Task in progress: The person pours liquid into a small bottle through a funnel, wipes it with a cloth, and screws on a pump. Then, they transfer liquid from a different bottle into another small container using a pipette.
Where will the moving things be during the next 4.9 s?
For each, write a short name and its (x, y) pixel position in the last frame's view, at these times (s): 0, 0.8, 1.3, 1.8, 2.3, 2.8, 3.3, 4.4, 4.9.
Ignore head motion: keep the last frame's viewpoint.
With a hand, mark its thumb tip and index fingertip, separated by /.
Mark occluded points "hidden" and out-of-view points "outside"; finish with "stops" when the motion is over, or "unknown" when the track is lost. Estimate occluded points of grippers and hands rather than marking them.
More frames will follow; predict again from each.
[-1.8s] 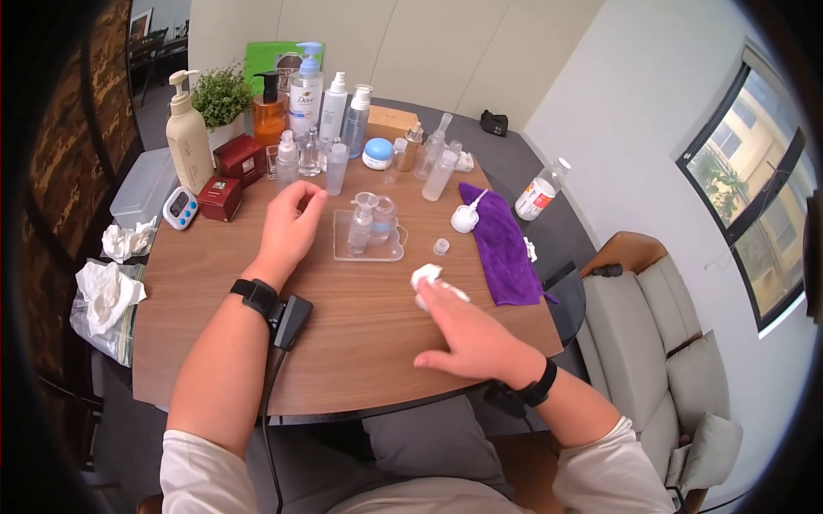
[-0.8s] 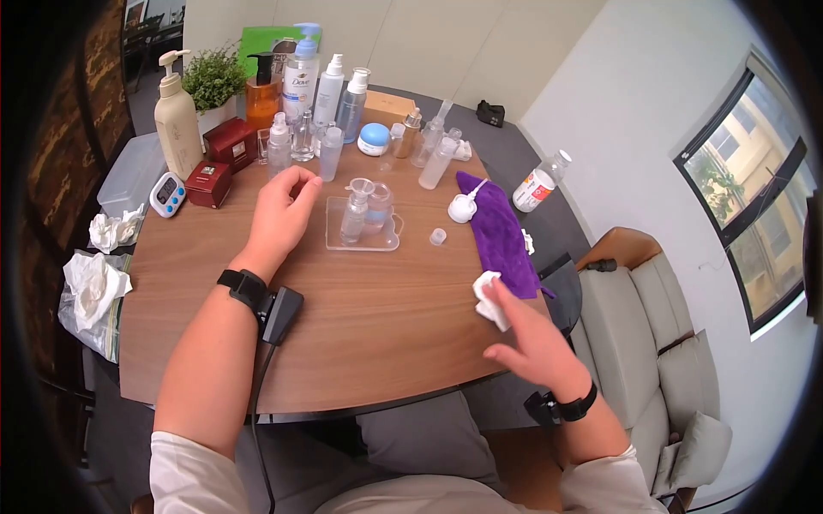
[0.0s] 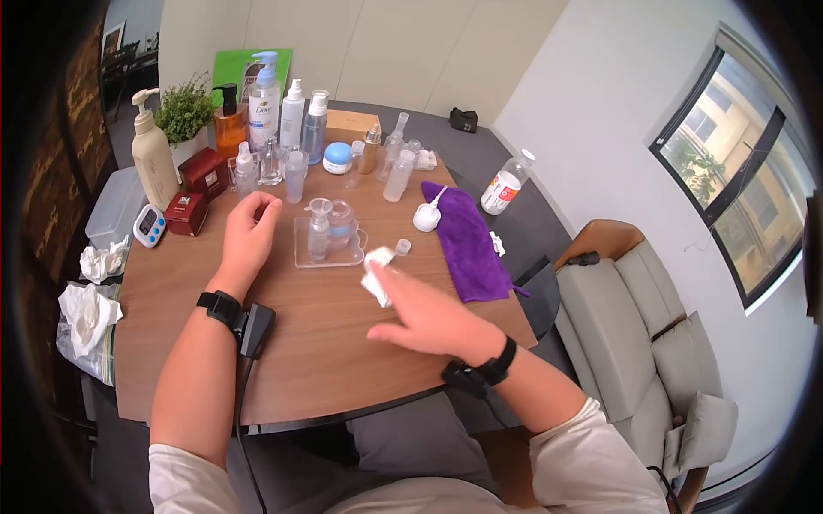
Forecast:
large white tissue: (377, 275) (437, 193) stops
small white tissue wad: (496, 244) (496, 244) (498, 248) (480, 264) (363, 309) (337, 339) (326, 300) (303, 331) hidden
left hand: (278, 202)/(276, 209) (276, 201)/(274, 209) (277, 201)/(275, 208) (281, 203)/(278, 208) (282, 205)/(279, 210) (279, 204)/(278, 211) (258, 192)/(259, 216) (296, 338)/(294, 331) (103, 267)/(96, 262)
right hand: (375, 338)/(377, 266) (479, 169)/(469, 170) (506, 255)/(506, 254) (500, 270)/(498, 266) (385, 309)/(384, 303) (360, 346)/(358, 342) (335, 316)/(336, 313) (327, 305)/(315, 310) (326, 298)/(315, 303)

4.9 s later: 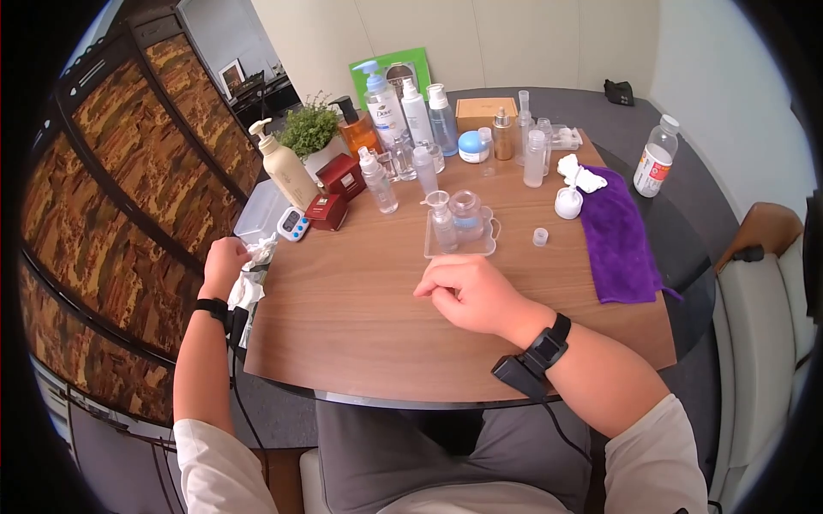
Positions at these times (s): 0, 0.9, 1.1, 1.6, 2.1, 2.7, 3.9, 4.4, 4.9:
small clear funnel: (437, 200) (437, 200) (437, 200) (437, 200) (437, 200) (438, 198) (450, 188) stops
left hand: (248, 258)/(242, 255) (277, 195)/(273, 200) (367, 179)/(361, 180) (395, 194)/(401, 195) (390, 196)/(397, 201) stops
right hand: (435, 289)/(423, 294) (442, 285)/(429, 290) (472, 232)/(457, 231) (459, 227)/(450, 203) (426, 214)/(419, 199) (435, 213)/(429, 205) (451, 207)/(451, 201) stops

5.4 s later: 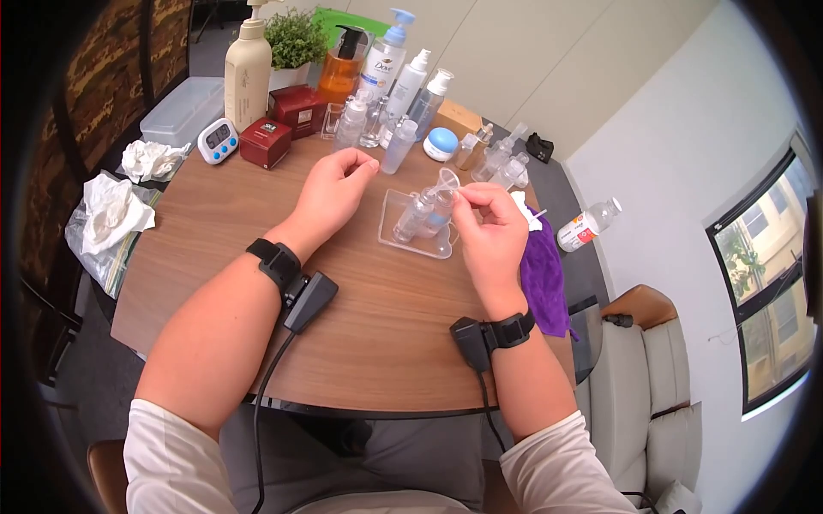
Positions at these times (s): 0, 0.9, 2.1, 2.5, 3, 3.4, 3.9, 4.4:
small clear funnel: (447, 180) (538, 145) hidden hidden hidden hidden hidden hidden
small translucent cap: hidden (485, 257) (485, 255) (425, 192) (421, 193) (424, 199) (422, 202) (414, 205)
left hand: (375, 164)/(373, 172) (373, 162)/(371, 171) (415, 200)/(402, 180) (421, 232)/(412, 192) (423, 230)/(413, 203) stops
right hand: (451, 201)/(455, 196) (548, 147)/(548, 149) (484, 260)/(485, 241) (444, 200)/(429, 177) (433, 199)/(416, 157) (432, 201)/(418, 161) (428, 207)/(426, 189) (421, 206)/(424, 194)

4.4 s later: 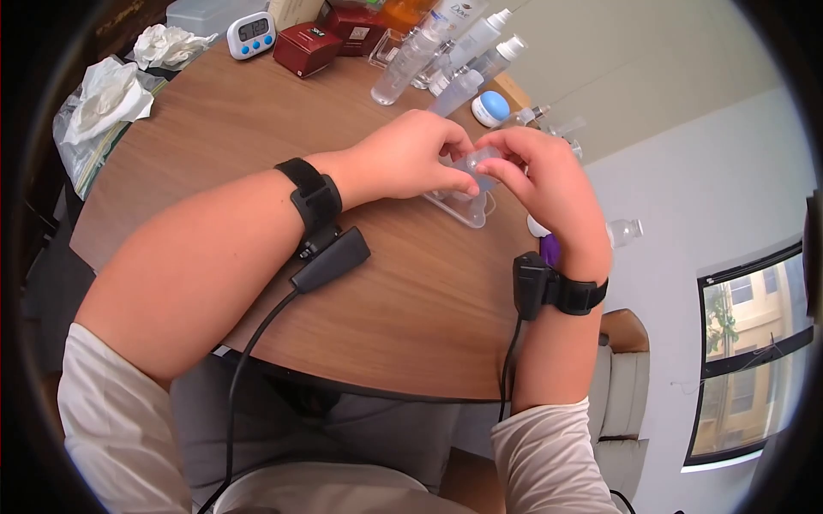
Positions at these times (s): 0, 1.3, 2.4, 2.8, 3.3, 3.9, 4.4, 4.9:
small translucent cap: (485, 159) (484, 153) (483, 155) (478, 150) (475, 157) (524, 138) (512, 147) (553, 168)
small slim clear bottle: (464, 171) (459, 166) (455, 165) (455, 149) (453, 151) (477, 149) (470, 162) (507, 181)
left hand: (473, 194)/(458, 162) (440, 203)/(454, 114) (423, 214)/(452, 121) (424, 217)/(453, 125) (428, 214)/(451, 124) (456, 93)/(445, 101) (427, 112)/(427, 103) (435, 121)/(422, 112)
right hand: (482, 163)/(486, 152) (477, 162)/(482, 140) (472, 167)/(477, 144) (468, 162)/(476, 142) (461, 170)/(470, 149) (507, 147)/(516, 131) (495, 158)/(502, 142) (534, 178)/(540, 163)

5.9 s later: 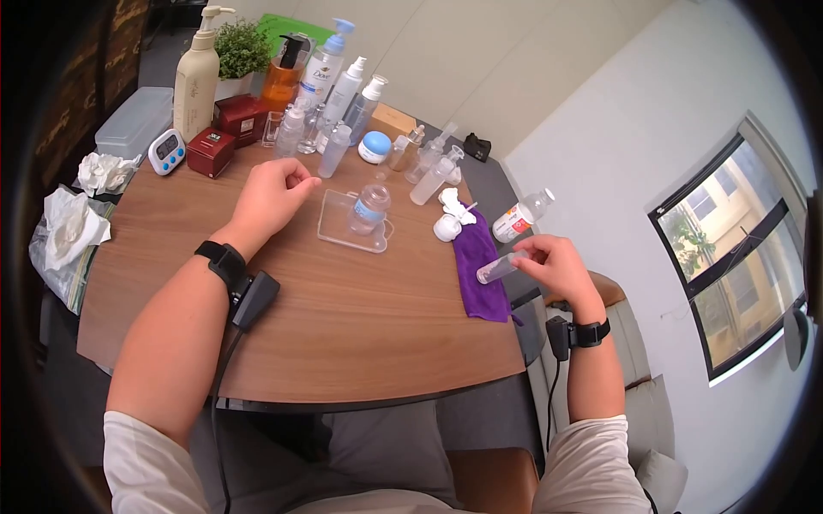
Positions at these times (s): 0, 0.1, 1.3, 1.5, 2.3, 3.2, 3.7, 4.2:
small slim clear bottle: (498, 269) (496, 268) (483, 271) (482, 271) (484, 281) (478, 295) (482, 282) (486, 284)
right hand: (516, 261)/(519, 251) (515, 262)/(518, 252) (500, 265)/(496, 253) (497, 265)/(493, 252) (512, 277)/(504, 266) (501, 294)/(488, 293) (499, 261)/(486, 261) (505, 269)/(495, 266)

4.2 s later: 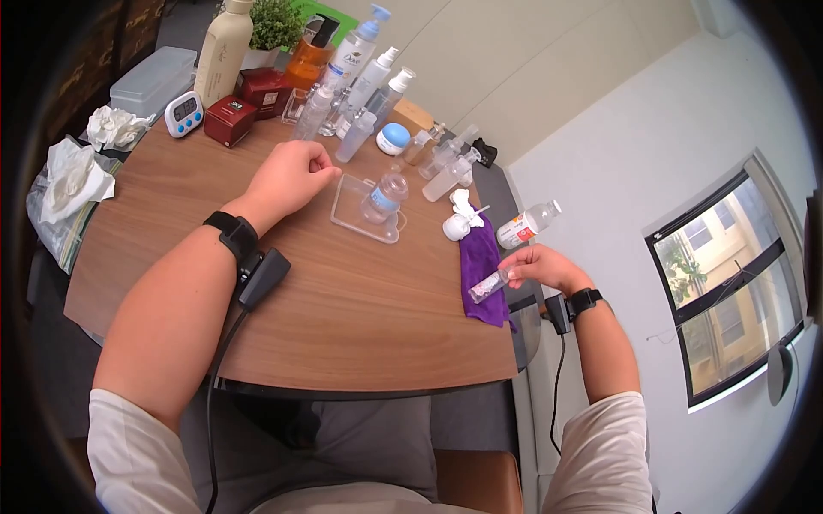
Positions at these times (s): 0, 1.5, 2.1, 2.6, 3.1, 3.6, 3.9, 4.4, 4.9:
right hand: (509, 274)/(500, 270) (502, 307)/(504, 293) (519, 302)/(516, 288) (514, 282)/(506, 273) (499, 290)/(502, 289) (480, 310)/(481, 305) (498, 309)/(499, 301) (518, 289)/(514, 297) (494, 276)/(487, 271)

